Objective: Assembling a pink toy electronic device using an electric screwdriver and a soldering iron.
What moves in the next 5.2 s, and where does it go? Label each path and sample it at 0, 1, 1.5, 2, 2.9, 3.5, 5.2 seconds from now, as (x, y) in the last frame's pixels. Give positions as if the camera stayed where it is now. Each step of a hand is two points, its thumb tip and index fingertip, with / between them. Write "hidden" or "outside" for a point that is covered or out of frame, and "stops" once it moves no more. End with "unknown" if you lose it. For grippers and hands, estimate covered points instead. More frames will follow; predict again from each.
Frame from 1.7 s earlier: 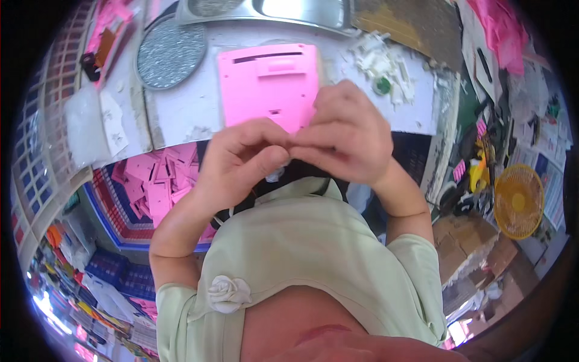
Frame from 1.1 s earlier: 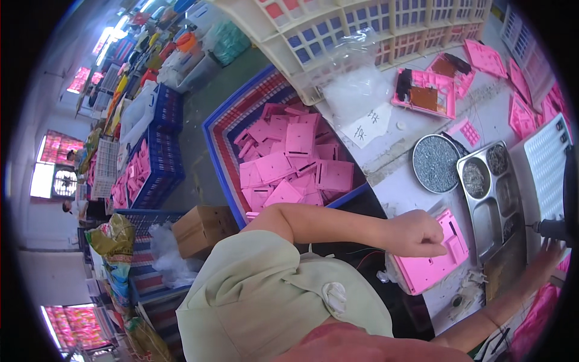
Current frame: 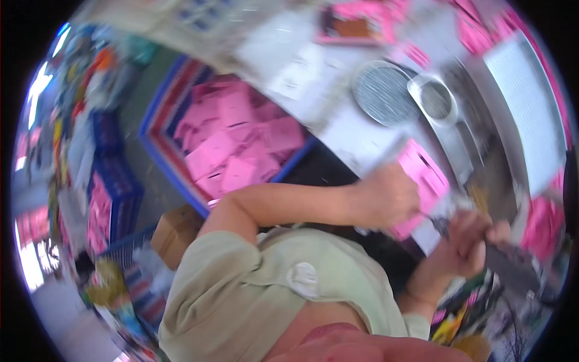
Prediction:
gray electric screwdriver: (500, 260) (463, 294) (463, 294) (436, 301) (465, 265) (479, 263) (498, 188)
left hand: (406, 213)/(409, 209) (402, 154)/(402, 146) (395, 210)/(396, 203) (398, 209)/(400, 203) (397, 214)/(399, 208) (393, 214)/(399, 207) (401, 176)/(410, 168)
right hand: (478, 251)/(490, 235) (430, 273)/(446, 266) (430, 272)/(444, 264) (408, 267)/(420, 265) (432, 221)/(443, 222) (439, 246)/(444, 244) (488, 201)/(489, 178)

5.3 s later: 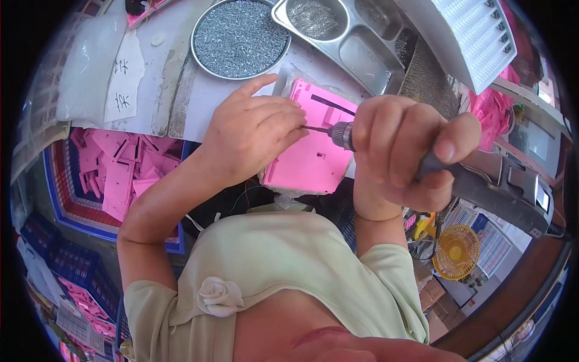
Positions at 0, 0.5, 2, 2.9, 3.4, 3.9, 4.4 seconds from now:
gray electric screwdriver: (466, 176) (459, 154) (422, 128) (396, 212) (395, 219) (402, 247) (336, 272)
left hand: (296, 131)/(301, 119) (296, 119)/(300, 111) (275, 111)/(265, 107) (241, 51)/(234, 46) (255, 93)/(256, 84) (270, 166)/(275, 159) (268, 165)/(282, 152)
right hand: (443, 201)/(444, 148) (428, 169)/(431, 117) (321, 98)/(342, 85) (296, 197)/(316, 170) (301, 214)/(317, 177) (331, 256)/(344, 214) (263, 236)/(278, 224)

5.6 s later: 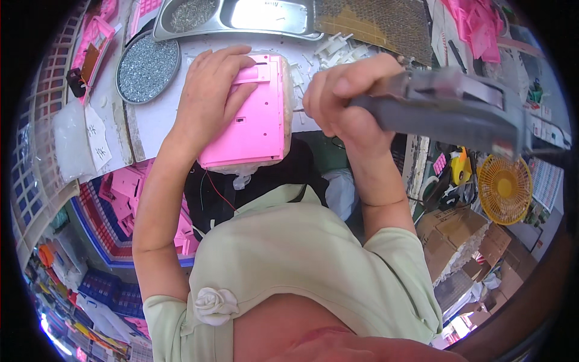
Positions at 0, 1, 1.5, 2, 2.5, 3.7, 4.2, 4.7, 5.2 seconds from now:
closed pink toy device: (244, 112) (246, 112) (139, 207) hidden hidden hidden hidden hidden hidden
gray electric screwdriver: (434, 109) (397, 117) (477, 78) (453, 75) outside stops
open pink toy casing with circuit board: (91, 62) (91, 62) (91, 62) (91, 62) (99, 34) (239, 111) (243, 110) (242, 107) (251, 117)
left hand: (251, 83)/(249, 62) (257, 82)/(252, 63) (132, 227)/(127, 230) (124, 162)/(126, 164) (96, 64)/(95, 50) (257, 173)/(265, 152) (213, 170)/(205, 172) (222, 178)/(217, 167) (223, 179)/(220, 172)
right hand: (345, 118)/(341, 76) (286, 124)/(300, 105) (436, 94)/(421, 42) (403, 89)/(388, 31) (337, 68)/(302, 64) (289, 210)/(271, 145) (233, 172)/(222, 151) (230, 174)/(225, 160) unknown

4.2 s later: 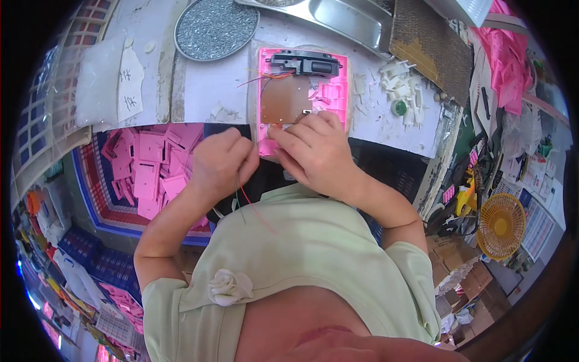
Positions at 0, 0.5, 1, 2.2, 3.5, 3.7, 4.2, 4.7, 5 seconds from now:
white plastic plunger piece: hidden hidden hidden hidden (393, 88) (384, 121) (353, 143) (379, 137) (391, 137)
small metal coil spring: hidden hidden hidden hidden hidden hidden (325, 131) (356, 130) (371, 125)
left hand: (255, 151)/(248, 152) (263, 162)/(262, 150) (261, 164)/(262, 155) (260, 159)/(263, 149) (345, 14)/(345, 10) (355, 44)/(360, 41) (308, 124)/(314, 119) (324, 102)/(320, 95) (327, 118)/(325, 111)

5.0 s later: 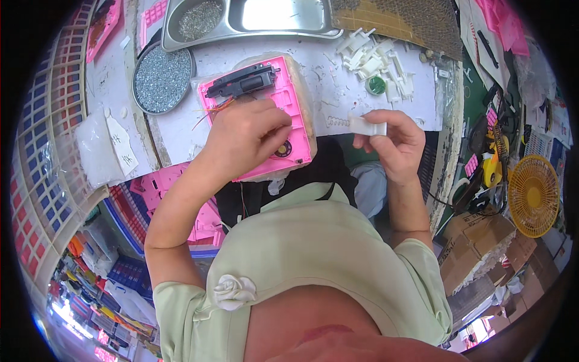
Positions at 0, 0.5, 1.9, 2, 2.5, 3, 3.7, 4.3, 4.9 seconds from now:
white plastic plunger piece: (365, 127) (358, 126) (285, 125) stops
small gray plastic button: hidden hidden hidden hidden hidden hidden (408, 92) (430, 110) (436, 120)
left hand: (288, 127)/(285, 121) (293, 128)/(287, 122) (233, 130)/(232, 126) (220, 134)/(218, 130) (228, 139)/(225, 137) (372, 93)/(370, 88) (403, 86)/(395, 83) (427, 54)/(438, 51) (426, 46)/(428, 44)
right hand: (368, 143)/(364, 118) (363, 140)/(359, 116) (312, 136)/(303, 123) (384, 88)/(384, 75) (421, 59)/(432, 59) (421, 75)/(424, 73) (408, 103)/(423, 86) (422, 118)/(430, 96) (427, 128)/(437, 105)

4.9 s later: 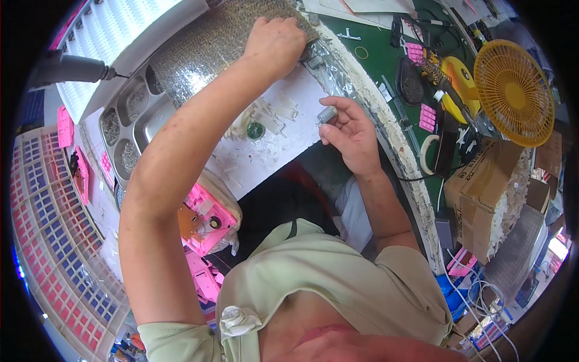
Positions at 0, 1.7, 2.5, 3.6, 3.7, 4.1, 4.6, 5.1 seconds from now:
small gray plastic button: (327, 115) (310, 120) hidden (216, 229) (213, 230) (213, 238) (215, 229) (200, 187)
left hand: (288, 50)/(291, 45) (305, 35)/(296, 28) (211, 227)/(210, 222) (214, 235)/(200, 231) (213, 236)/(199, 235) (213, 240)/(202, 240) (213, 234)/(202, 232) (217, 217)/(205, 208)
right hand: (321, 130)/(320, 100) (305, 136)/(300, 108) (272, 127)/(253, 115) (225, 230)/(203, 221) (225, 231)/(203, 228) (225, 238)/(205, 238) (226, 230)/(208, 230) (209, 191)/(196, 181)

